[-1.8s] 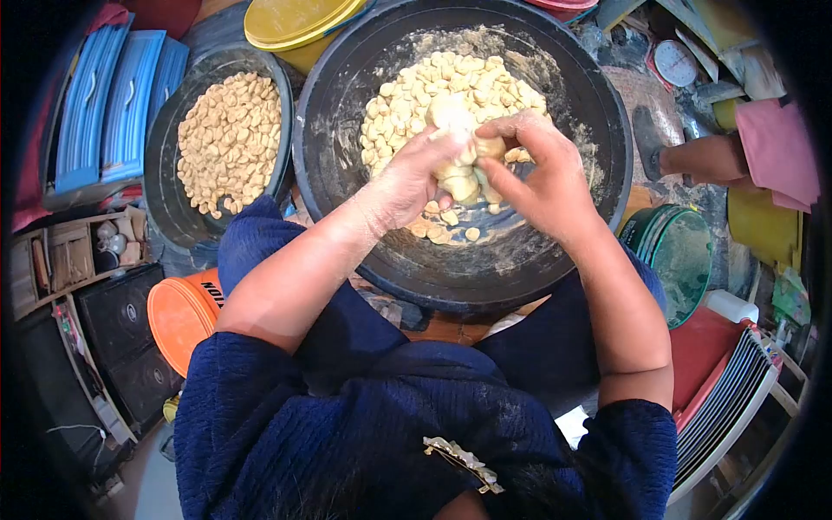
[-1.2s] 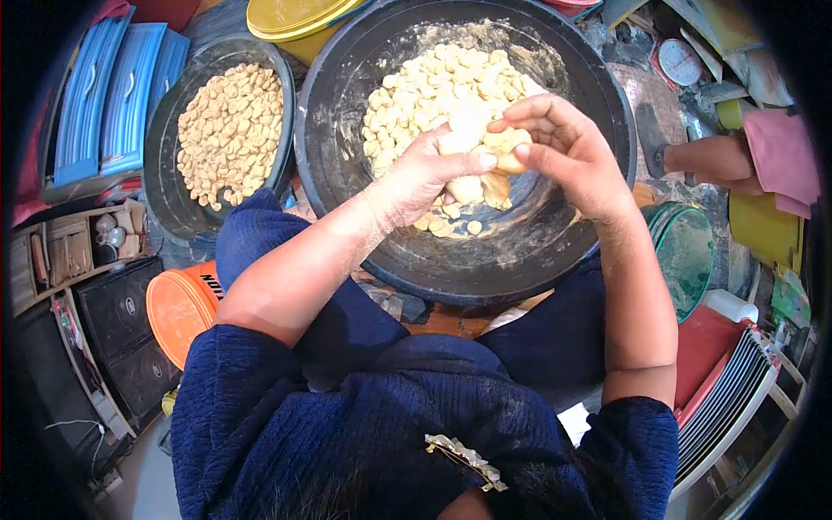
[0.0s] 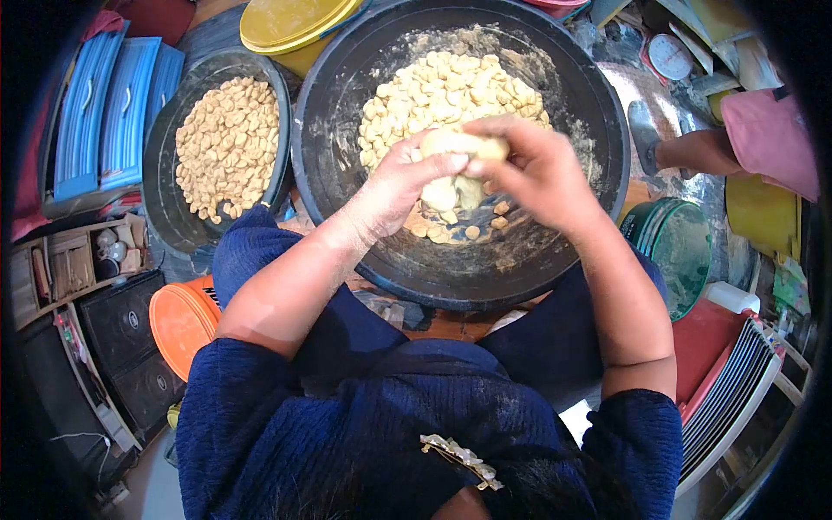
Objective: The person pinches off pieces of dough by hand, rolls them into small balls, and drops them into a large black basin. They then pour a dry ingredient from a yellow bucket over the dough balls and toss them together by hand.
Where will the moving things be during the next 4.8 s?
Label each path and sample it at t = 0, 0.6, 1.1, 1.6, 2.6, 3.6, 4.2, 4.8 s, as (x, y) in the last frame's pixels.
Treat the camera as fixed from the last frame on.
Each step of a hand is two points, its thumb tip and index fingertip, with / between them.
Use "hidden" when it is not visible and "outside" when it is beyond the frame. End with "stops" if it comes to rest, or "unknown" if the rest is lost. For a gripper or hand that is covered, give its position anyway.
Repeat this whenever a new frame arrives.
clump of pale dough pieces: (454, 164) (456, 171) (464, 194) (461, 188) (447, 178) (449, 157) (445, 155) (432, 183)
left hand: (460, 152)/(472, 138) (454, 140)/(483, 157) (474, 165)/(495, 180) (471, 167)/(482, 132) (437, 126)/(471, 148) (458, 173)/(453, 146) (438, 141)/(439, 139) (413, 178)/(415, 162)
right hand: (480, 153)/(475, 120) (483, 168)/(475, 114) (496, 136)/(489, 123) (497, 128)/(491, 119) (461, 184)/(452, 141) (467, 166)/(470, 127) (485, 154)/(481, 110) (484, 155)/(483, 154)

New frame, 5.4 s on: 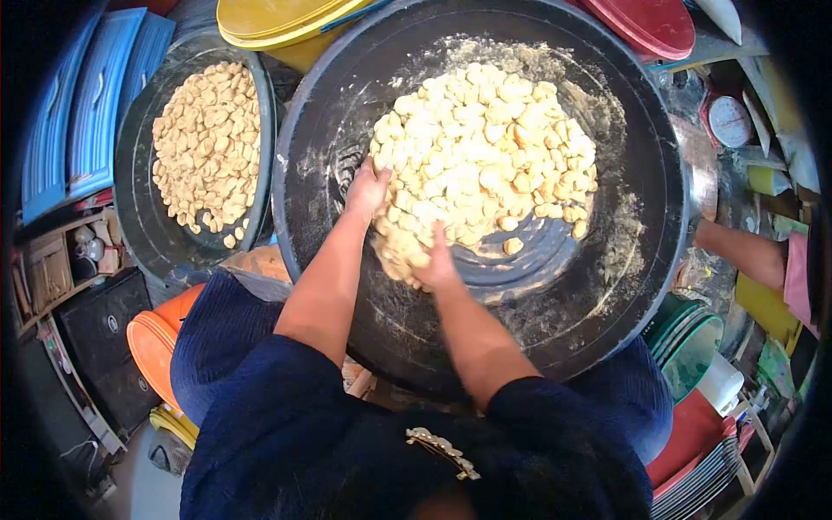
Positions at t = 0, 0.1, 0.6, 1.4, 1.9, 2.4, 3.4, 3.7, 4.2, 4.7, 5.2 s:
clump of pale dough pieces: (403, 234) (387, 227) (430, 260) (417, 262) (451, 271) (464, 287) (478, 265) (428, 266) (431, 278) (456, 247) (450, 245)
left hand: (389, 163)/(368, 153) (388, 166)/(366, 157) (424, 253)/(424, 245) (398, 207)/(397, 221) (454, 250)/(465, 249) (437, 243)/(455, 237) (465, 272)/(474, 260) (437, 259)/(440, 252) (417, 275)/(410, 253) (444, 248)/(455, 243) (438, 240)/(446, 233)
right hand: (405, 265)/(430, 226) (380, 218)/(389, 201) (494, 185)/(514, 168) (420, 243)/(413, 245) (477, 273)/(472, 244) (455, 323)/(460, 286) (504, 262)/(507, 243) (546, 241)/(551, 229) (447, 287)/(450, 272) (480, 250)/(486, 236) (473, 257)/(480, 230)

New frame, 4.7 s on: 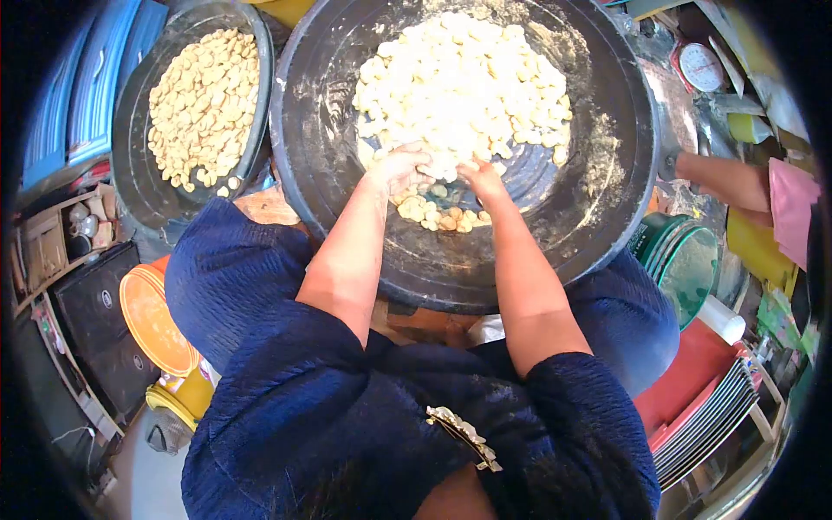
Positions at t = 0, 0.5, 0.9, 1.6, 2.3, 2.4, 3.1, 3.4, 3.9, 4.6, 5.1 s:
clump of pale dough pieces: (441, 165) (434, 157) (430, 158) (430, 180) (405, 185) (419, 184) (421, 188) (428, 186) (440, 181) (435, 178) (427, 189)
left hand: (429, 159)/(439, 155) (422, 148)/(429, 142) (421, 146)/(429, 140) (427, 171)/(427, 172) (394, 151)/(381, 142) (418, 167)/(411, 171) (423, 151)/(439, 161) (429, 164)/(437, 165) (434, 173)/(443, 159) (428, 171)/(439, 160) (402, 148)/(407, 144)
right hand: (464, 169)/(469, 159) (457, 164)/(462, 144) (450, 156)/(451, 144) (434, 186)/(436, 182) (418, 212)/(422, 207) (462, 170)/(475, 176) (469, 174)/(473, 166) (442, 191)/(445, 168) (467, 174)/(468, 173) (455, 167)/(456, 166) (535, 153)/(522, 156)

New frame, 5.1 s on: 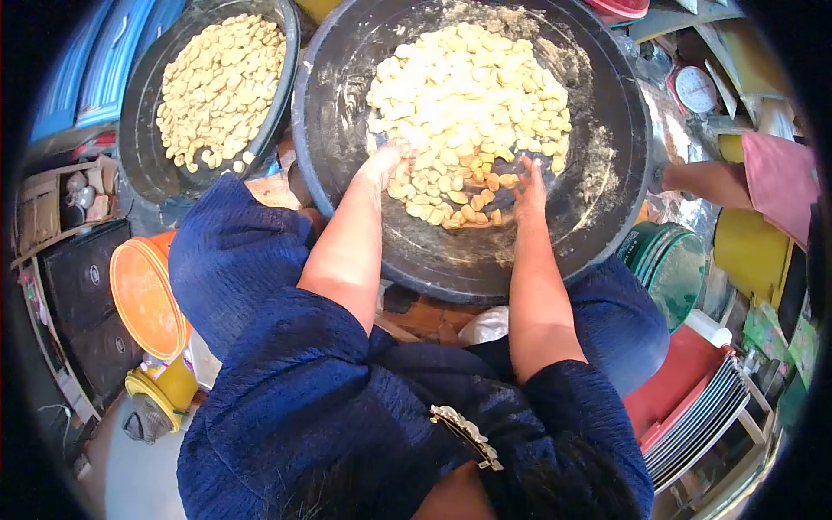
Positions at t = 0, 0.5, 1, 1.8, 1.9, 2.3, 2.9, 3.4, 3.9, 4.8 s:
yellow plastic bucket: (315, 8) (315, 8) (315, 8) outside outside outside outside outside outside outside
clump of pale dough pieces: (435, 182) (408, 183) (423, 148) (425, 136) (425, 136) (425, 136) (425, 136) (425, 136) (425, 136) (442, 173)
left hand: (414, 143)/(418, 140) (395, 153)/(408, 162) (415, 123)/(414, 125) outside outside unknown
right hand: (537, 157)/(524, 160) (402, 189)/(411, 183) (423, 125)/(453, 98) (461, 14)/(462, 4) outside outside outside (425, 68)/(418, 68) (529, 106)/(531, 107) (500, 154)/(492, 170)

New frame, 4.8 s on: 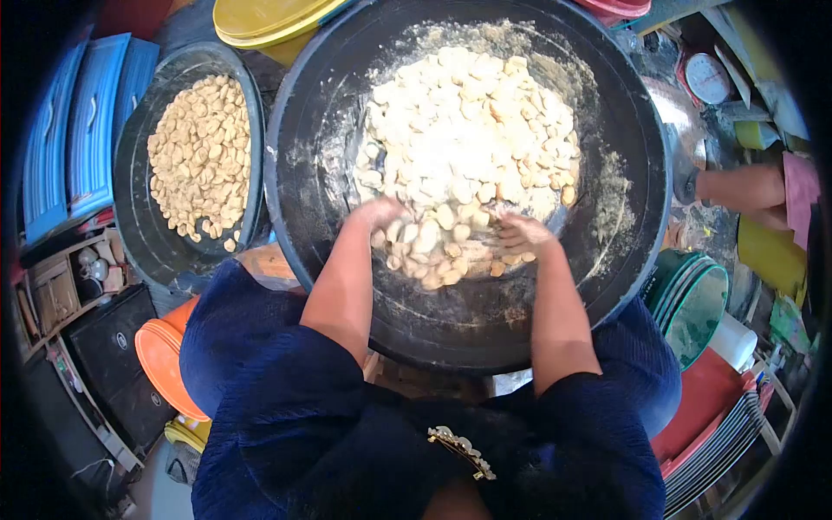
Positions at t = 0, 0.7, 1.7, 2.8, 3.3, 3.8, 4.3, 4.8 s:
clump of pale dough pieces: (439, 239) (445, 261) (518, 444) (511, 430) (505, 436) (499, 424) (506, 426) (504, 431)
left hand: (412, 211)/(406, 208) (439, 207)/(461, 227) (538, 351)/(560, 314) (527, 360)/(545, 285) (510, 365)/(552, 294) (491, 355)/(541, 295) (503, 374)/(544, 274) (507, 351)/(541, 285)
right hand: (502, 205)/(497, 216) (458, 216)/(460, 220) (628, 286)/(638, 246) (611, 289)/(606, 256) (584, 357)/(573, 326) (548, 342)/(540, 314) (553, 317)/(555, 268) (576, 332)/(587, 271)

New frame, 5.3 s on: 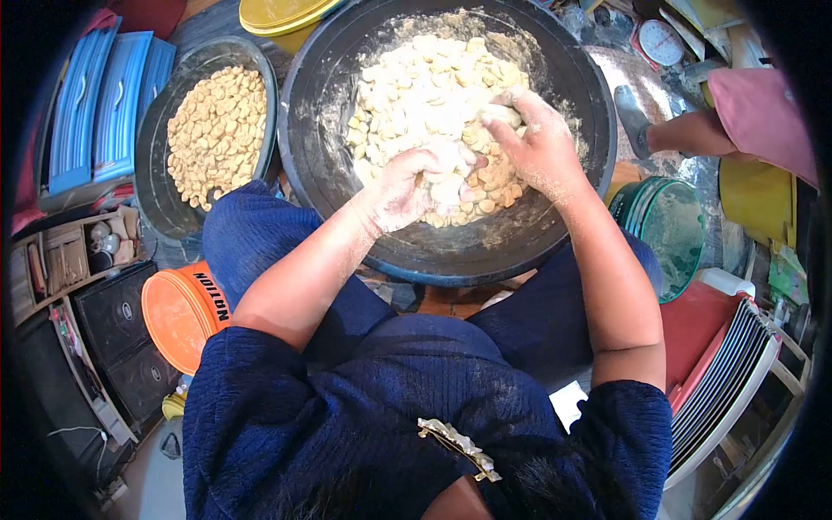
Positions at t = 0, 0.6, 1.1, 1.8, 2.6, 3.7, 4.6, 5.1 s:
clump of pale dough pieces: (449, 175) (450, 173) (435, 181) (418, 190) (427, 178) (418, 180) (421, 188) (413, 182)
left hand: (445, 152)/(474, 149) (447, 149)/(473, 146) (434, 166)/(449, 116) (386, 162)/(380, 161) (410, 149)/(416, 143) (389, 150)/(393, 144) (366, 142)/(362, 140) (413, 159)/(416, 164)
right hand: (493, 116)/(496, 98) (478, 151)/(478, 136) (464, 171)/(451, 122) (441, 173)/(471, 163) (450, 158)/(446, 146) (438, 159)/(438, 145) (476, 161)/(484, 181) (411, 158)/(417, 166)

